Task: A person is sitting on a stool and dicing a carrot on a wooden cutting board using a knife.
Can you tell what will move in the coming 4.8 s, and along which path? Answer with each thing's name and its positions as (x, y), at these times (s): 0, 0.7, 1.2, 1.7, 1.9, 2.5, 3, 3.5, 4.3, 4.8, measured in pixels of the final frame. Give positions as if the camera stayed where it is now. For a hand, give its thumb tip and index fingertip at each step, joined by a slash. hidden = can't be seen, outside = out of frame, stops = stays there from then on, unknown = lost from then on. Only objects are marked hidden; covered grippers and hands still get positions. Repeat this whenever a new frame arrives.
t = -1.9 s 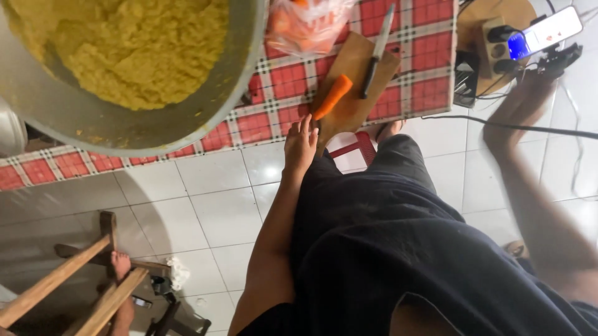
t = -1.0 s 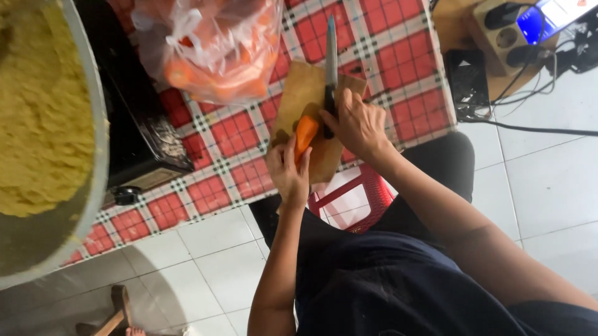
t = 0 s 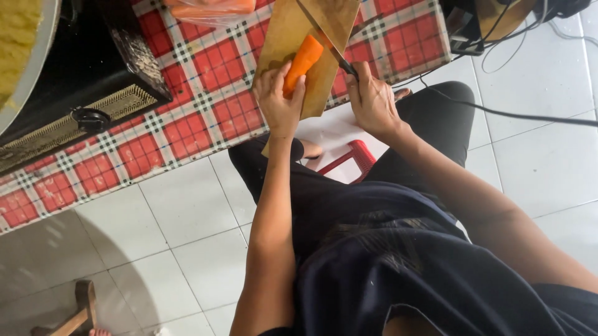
black-handled knife: (332, 49) (323, 71) (313, 71) (307, 68) (305, 65) (292, 58) (305, 63) (308, 63) (331, 83) (337, 87)
peeled carrot (tapered end): (302, 63) (300, 63) (300, 65) (301, 59) (302, 58) (297, 53) (297, 53) hidden hidden (294, 79)
thick carrot chunk: hidden hidden hidden hidden hidden hidden hidden (307, 44) (308, 43) (303, 8)
left hand: (301, 75)/(290, 62) (301, 81)/(286, 71) (287, 95)/(275, 82) (293, 85)/(280, 72) (293, 85)/(281, 71) (285, 82)/(276, 67) (290, 71)/(276, 53) (304, 29)/(306, 24) (319, 39)/(310, 23) (315, 19)/outside
right hand: (351, 77)/(353, 74) (346, 93)/(352, 94) (343, 95)/(350, 98) (335, 90)/(341, 94) (328, 88)/(339, 89) (325, 86)/(325, 79) (331, 117)/(332, 81) (330, 83)/(325, 76) (348, 97)/(354, 98) (350, 109)/(364, 107)

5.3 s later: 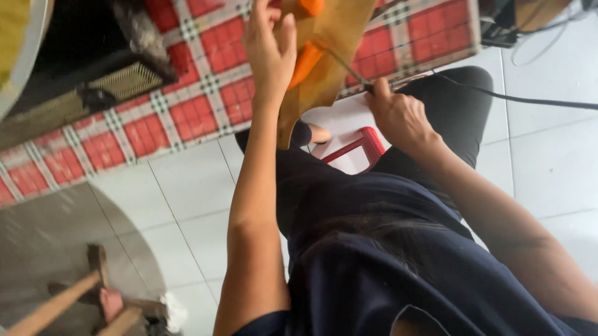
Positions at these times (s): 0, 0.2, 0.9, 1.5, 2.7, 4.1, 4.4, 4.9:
black-handled knife: (353, 74) (328, 78) (326, 83) (317, 75) (373, 97) (349, 61) stops
peeled carrot (tapered end): (305, 63) (300, 64) (306, 62) (303, 61) (304, 62) (244, 56) stops
short carrot chunk: hidden hidden hidden hidden (312, 48) (250, 34) stops
thick carrot chunk: (312, 6) (312, 6) (312, 6) (312, 6) (312, 6) (310, 58) (310, 57) (323, 60)
left hand: (287, 21)/(274, 1) (290, 84)/(272, 66) (296, 82)/(284, 74) (292, 81)/(281, 72) (315, 60)/(294, 52) (323, 66)/(304, 44) (316, 62)/(305, 56) (320, 60)/(311, 54)
right hand: (368, 100)/(382, 98) (351, 107)/(364, 106) (342, 106)/(353, 104) (335, 101)/(346, 96) (383, 127)/(394, 129) (370, 97)/(368, 93) (363, 94)/(372, 92) (364, 90)/(373, 91)

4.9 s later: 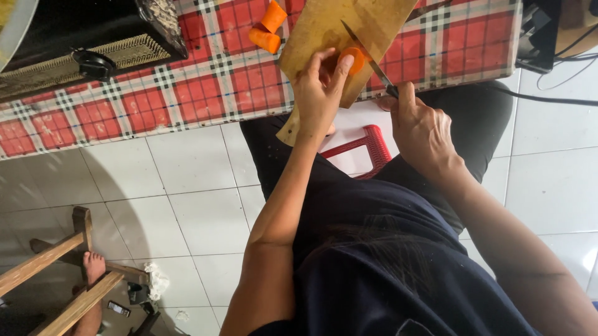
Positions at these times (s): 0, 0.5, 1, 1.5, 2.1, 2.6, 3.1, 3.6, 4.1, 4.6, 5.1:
black-handled knife: (375, 65) (378, 85) (371, 77) (367, 72) (363, 65) (361, 65) (360, 42) (363, 68) (364, 67) (359, 68) (354, 65)
thick carrot chunk: (351, 61) (352, 59) (351, 59) (347, 58) (340, 57) (339, 50) (343, 55) (341, 56) (338, 54) stops
left hand: (351, 63)/(339, 52) (355, 63)/(348, 55) (352, 66)/(344, 61) (352, 63)/(339, 64) (345, 61)/(337, 65) (340, 53)/(334, 60) (342, 59)/(338, 61) (344, 61)/(337, 64) (342, 59)/(338, 61) (337, 57)/(332, 65) (351, 59)/(336, 51)
right hand: (390, 99)/(400, 103) (382, 110)/(401, 107) (379, 108)/(398, 118) (389, 109)/(401, 118) (379, 96)/(397, 103) (363, 86)/(381, 87) (375, 77)/(385, 75) (373, 107)/(393, 109) (382, 107)/(399, 111) (376, 101)/(393, 103) (362, 90)/(377, 87)

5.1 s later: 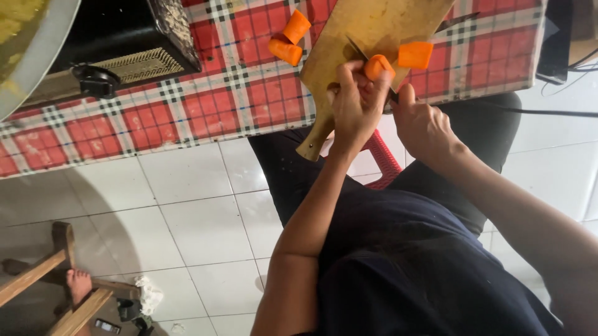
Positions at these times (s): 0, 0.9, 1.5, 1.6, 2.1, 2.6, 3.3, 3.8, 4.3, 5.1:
black-handled knife: (379, 78) (407, 73) (467, 73) (468, 77) (446, 95) (406, 99) (401, 92) (401, 88) (389, 78) (392, 91)
thick carrot chunk: (377, 68) (362, 14) (364, 17) (364, 17) (364, 17) hidden hidden hidden hidden hidden
carrot slab: (415, 55) (415, 55) (415, 55) (417, 51) (376, 64) (374, 72) stops
left hand: (392, 78)/(369, 67) (347, 16)/outside (414, 58)/(413, 39) (426, 73)/(428, 49) (391, 58)/(376, 50) (388, 88)/(362, 72) (385, 88)/(363, 72) (380, 88)/(366, 68) (377, 86)/(364, 66) (376, 85)/(362, 76)
right hand: (389, 105)/(403, 101) (416, 113)/(426, 116) (457, 121)/(452, 128) (459, 120)/(460, 132) (448, 132)/(445, 136) (420, 131)/(410, 129) (412, 122)/(429, 129) (418, 121)/(433, 130) (404, 112)/(415, 115) (414, 121)/(423, 129)

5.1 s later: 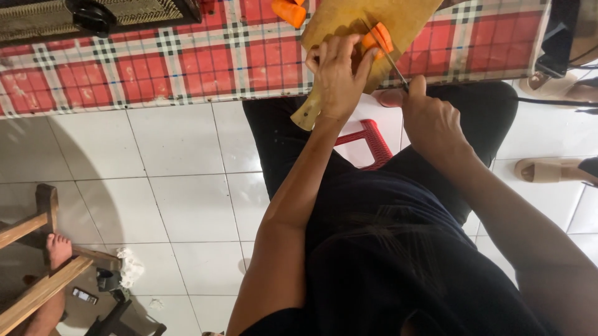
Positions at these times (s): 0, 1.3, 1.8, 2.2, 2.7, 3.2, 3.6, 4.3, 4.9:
black-handled knife: (392, 62) (422, 49) (406, 67) (377, 61) (397, 58) (399, 58) (401, 59) (406, 57) (413, 57)
carrot slab: (377, 40) (379, 45) (364, 42) (343, 33) (352, 35) (372, 35) (368, 40) (372, 32) (371, 42)
left hand: (376, 51)/(363, 41) (362, 51)/(391, 18) (366, 56)/(353, 38) (335, 49)/(335, 36) (343, 53)/(341, 38) (362, 44)/(359, 38) (328, 29)/(323, 22) (377, 41)/(362, 28) (370, 29)/(364, 26)
right hand: (410, 94)/(418, 104) (424, 92)/(432, 98) (415, 104)/(420, 108) (391, 96)/(402, 97) (409, 97)/(419, 100) (411, 97)/(422, 100) (412, 98)/(421, 100) (416, 96)/(426, 102) (422, 95)/(431, 102)

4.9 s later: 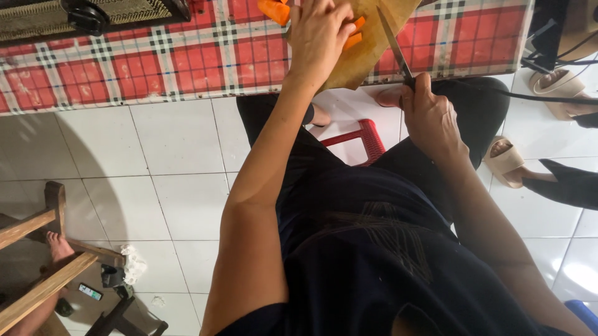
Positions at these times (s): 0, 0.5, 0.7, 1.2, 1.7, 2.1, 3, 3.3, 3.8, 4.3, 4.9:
black-handled knife: (397, 51) (399, 52) (397, 50) (391, 53) (378, 55) (360, 63) (384, 54) (386, 53) (387, 53) (387, 54) (382, 59)
carrot slab: (354, 35) (354, 35) (354, 35) (349, 35) (355, 35) (327, 46) (365, 33) (365, 31) (367, 28) stops
left hand: (354, 25)/(347, 21) (360, 21)/(353, 23) (349, 19)/(345, 31) (347, 51)/(336, 26) (354, 43)/(347, 34) (331, 55)/(321, 48) (366, 33)/(350, 38) (361, 38)/(354, 35) (363, 33)/(353, 39) stops
right hand: (406, 89)/(416, 96) (409, 89)/(418, 94) (408, 89)/(417, 94) (402, 92)/(413, 97) (392, 93)/(399, 98) (373, 101)/(385, 100) (397, 90)/(403, 92) (395, 89)/(407, 97) (395, 90)/(410, 96) (400, 90)/(402, 96) (393, 93)/(405, 99)

